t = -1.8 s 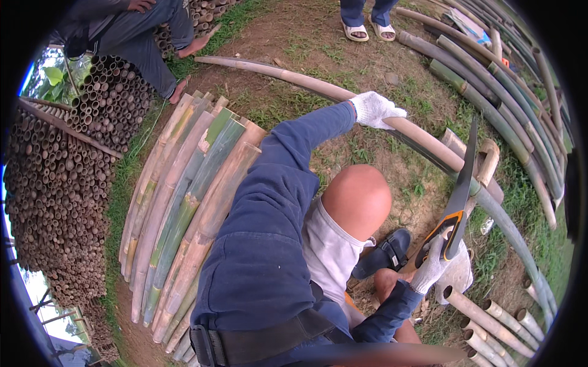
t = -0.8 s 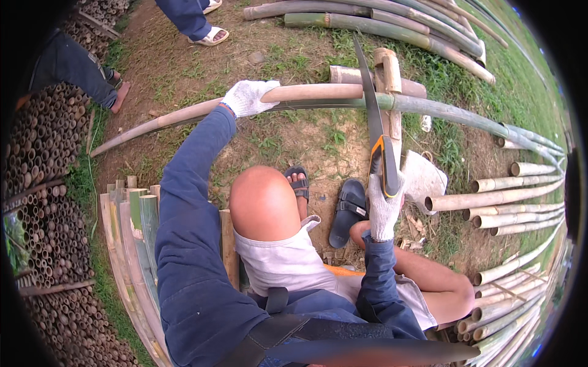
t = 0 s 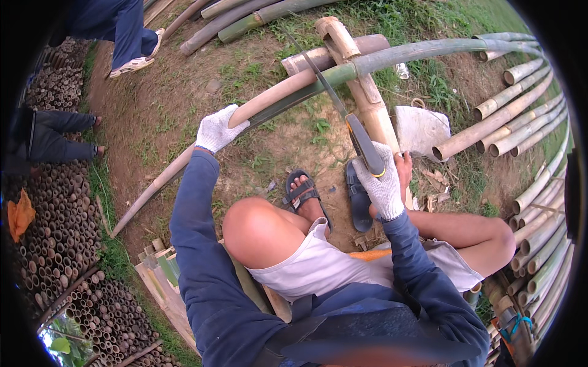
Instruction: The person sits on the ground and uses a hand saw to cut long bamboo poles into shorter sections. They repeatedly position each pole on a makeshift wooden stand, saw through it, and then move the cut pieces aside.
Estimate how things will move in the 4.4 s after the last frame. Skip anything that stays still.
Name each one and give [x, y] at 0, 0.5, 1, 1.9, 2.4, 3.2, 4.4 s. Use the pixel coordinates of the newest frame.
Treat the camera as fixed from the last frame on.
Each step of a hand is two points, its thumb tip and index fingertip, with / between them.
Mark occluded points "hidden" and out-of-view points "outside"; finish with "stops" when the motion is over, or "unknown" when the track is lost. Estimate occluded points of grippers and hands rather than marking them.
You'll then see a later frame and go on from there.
hand saw with yellow and black handle: [345, 115] [345, 116] [339, 110] [336, 105] [333, 106] [320, 81] [321, 79]
tan split bamboo measuring strip: [188, 156] [189, 155] [188, 154] [181, 155] [183, 134] stops
left hand: [247, 123]/[239, 108] [249, 125]/[238, 112] [249, 125]/[239, 112] [243, 117]/[231, 99] [306, 108]/[292, 87] [298, 106]/[282, 92] [298, 106]/[284, 91]
right hand: [352, 164]/[365, 146] [354, 165]/[365, 146] [348, 161]/[359, 143] [341, 146]/[350, 129] [338, 141]/[347, 115] [321, 105]/[328, 87] [321, 103]/[327, 84]

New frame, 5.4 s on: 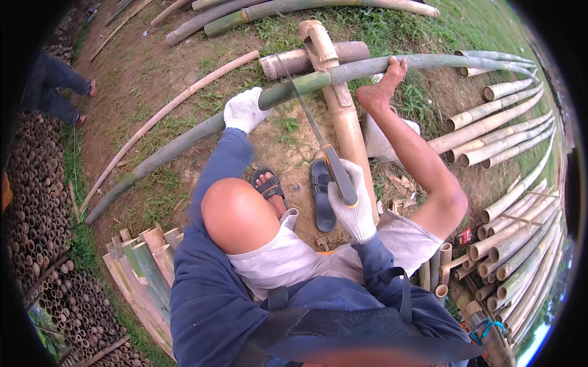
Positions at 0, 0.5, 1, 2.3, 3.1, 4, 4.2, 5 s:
hand saw with yellow and black handle: [319, 138] [333, 170] [332, 174] [312, 121] [341, 190] [333, 170] [340, 180] [315, 130]
left hand: [271, 105]/[261, 95] [271, 113]/[261, 99] [269, 110]/[260, 99] [274, 118]/[263, 110] [272, 117]/[262, 105] [292, 107]/[284, 93] stops
right hand: [330, 184]/[338, 161] [352, 231]/[358, 208] [342, 229]/[352, 206] [319, 157]/[326, 135] [351, 240]/[359, 220] [344, 223]/[354, 202] [354, 237]/[364, 217] [315, 155]/[322, 134]

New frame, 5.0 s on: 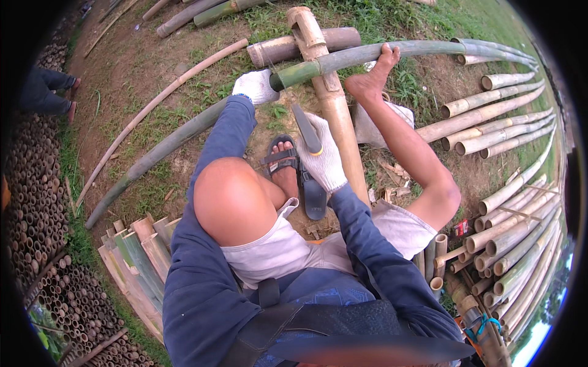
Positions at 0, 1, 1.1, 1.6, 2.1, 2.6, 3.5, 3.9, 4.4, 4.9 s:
hand saw with yellow and black handle: [299, 115] [318, 161] [306, 132] [318, 154] [313, 153] [307, 139] [290, 95] [320, 158] [292, 114] [233, 131]
long green bamboo pole: [342, 59] [342, 65] [342, 62] [340, 57] [337, 58] [338, 55] [349, 57] [345, 55] [359, 58] [393, 87]
short green bamboo section: hidden hidden hidden hidden hidden hidden hidden hidden [152, 162] [166, 187]
left hand: [277, 93]/[270, 81] [277, 98]/[270, 85] [277, 96]/[270, 82] [276, 94]/[269, 81] [277, 94]/[271, 82] [276, 93]/[270, 81] [276, 93]/[270, 78] [275, 93]/[267, 79] [268, 105]/[261, 87] [311, 128]/[308, 106]
right hand: [299, 140]/[307, 118] [334, 216]/[346, 192] [311, 163]/[320, 142] [331, 207]/[341, 185] [333, 207]/[340, 185] [325, 189]/[330, 167] [291, 121]/[299, 99] [331, 208]/[339, 187] [312, 167]/[312, 145] [324, 111]/[326, 91]

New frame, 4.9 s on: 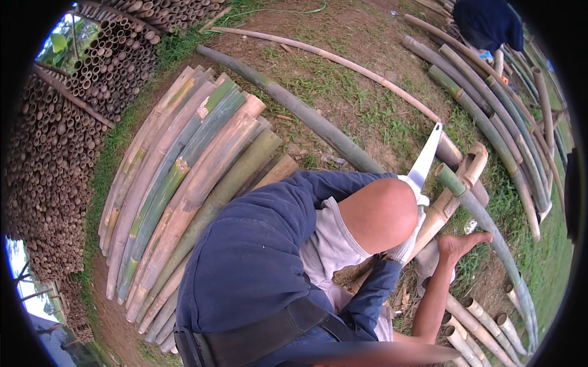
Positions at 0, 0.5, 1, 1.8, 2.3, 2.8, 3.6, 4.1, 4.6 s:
hand saw with yellow and black handle: [421, 167] [398, 168] [398, 168] [398, 168] [398, 168] [398, 168] [418, 195] [409, 188] [407, 205]
short green bamboo section: [308, 115] [340, 136] [341, 120] [125, 153] [139, 167] [150, 142] hidden hidden hidden
left hand: [415, 214]/[428, 203] [311, 105]/[288, 110] [316, 100]/[327, 99] [112, 163]/[118, 160] [134, 146]/[124, 167] [210, 102]/[201, 93] [392, 184]/[390, 180] [395, 182]/[396, 182] [415, 184]/[421, 174]
right hand: [439, 218]/[445, 210] [469, 237]/[476, 231] [502, 254]/[500, 246] [333, 115]/[328, 94] [419, 183]/[416, 164] [508, 320]/[520, 298] [394, 226]/[405, 223] [395, 219]/[393, 211] [400, 231]/[403, 217]

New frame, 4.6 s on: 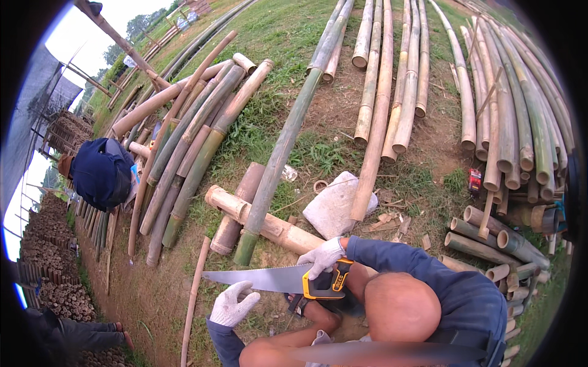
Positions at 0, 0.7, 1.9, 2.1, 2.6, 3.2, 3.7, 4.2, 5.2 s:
hand saw with yellow and black handle: [285, 280] [367, 238] [431, 182] [433, 182] [435, 181] [406, 202] hidden hidden [391, 194]
tan split bamboo measuring strip: [192, 303] [192, 303] [192, 303] [192, 303] [192, 303] [192, 303] [192, 303] [192, 303] [197, 319]
long green bamboo pole: [299, 110] [296, 115] [274, 158] [270, 160] [283, 158] [286, 227] [288, 236] [266, 256] [272, 261]
left hand: [258, 296]/[250, 284] [259, 199]/[253, 193] [204, 343]/[188, 335] [232, 318]/[199, 300] [267, 227]/[251, 210] [253, 338]/[238, 330] [289, 276]/[262, 252] [261, 299]/[248, 283] [210, 274]/[201, 267]
right hand: [311, 280]/[301, 271] [429, 243]/[423, 228] [419, 218]/[429, 205] [421, 221]/[433, 203] [425, 227]/[431, 222] [348, 250]/[347, 240] [330, 253]/[340, 242] [336, 254]/[341, 249] [343, 255]/[344, 250]

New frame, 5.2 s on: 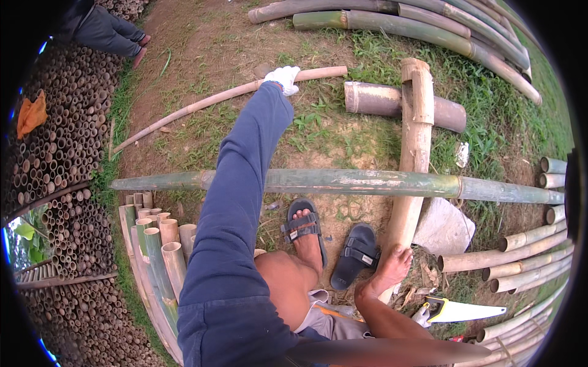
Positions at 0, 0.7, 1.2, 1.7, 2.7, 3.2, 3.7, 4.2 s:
tan split bamboo measuring strip: [221, 97] [212, 109] [226, 201] [243, 205] [302, 186] [305, 191] [295, 190] [232, 190]
long green bamboo pole: [377, 183] [377, 183] [377, 183] [377, 183] [460, 191] [483, 209] stops
left hand: [297, 90]/[297, 74] [288, 98]/[288, 87] [367, 237]/[379, 210] [281, 199]/[279, 178] [291, 189]/[296, 161] [369, 198]/[385, 152] [348, 192]/[360, 162] [300, 188]/[310, 153]
right hand: [397, 252]/[401, 250] [415, 257]/[422, 255] [419, 231]/[429, 198] [436, 223]/[436, 188] [456, 191]/[470, 167] [435, 278]/[450, 274] [407, 306]/[415, 312] [415, 302]/[424, 304]

